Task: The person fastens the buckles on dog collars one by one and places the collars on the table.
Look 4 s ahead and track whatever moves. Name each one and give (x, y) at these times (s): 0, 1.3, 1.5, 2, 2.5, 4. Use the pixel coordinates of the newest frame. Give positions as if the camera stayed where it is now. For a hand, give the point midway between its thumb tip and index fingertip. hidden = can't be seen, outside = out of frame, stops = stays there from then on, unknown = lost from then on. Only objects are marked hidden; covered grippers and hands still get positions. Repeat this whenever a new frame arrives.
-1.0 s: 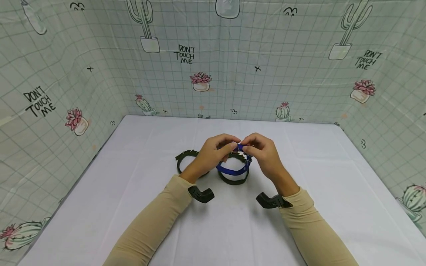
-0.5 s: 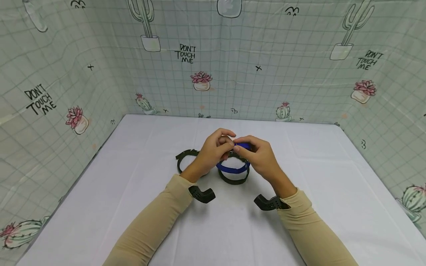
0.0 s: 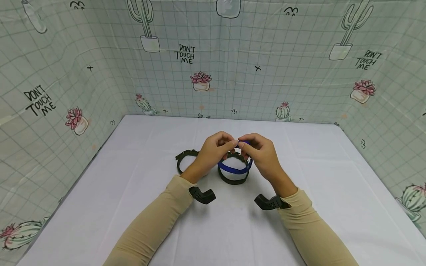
blue dog collar: (235, 158) (237, 156) (238, 158) (249, 153) (257, 157) (270, 167)
left hand: (237, 142) (232, 139) (232, 139) (239, 143) (244, 151) (261, 169)
right hand: (240, 143) (245, 144) (246, 144) (260, 142) (268, 145) (278, 158)

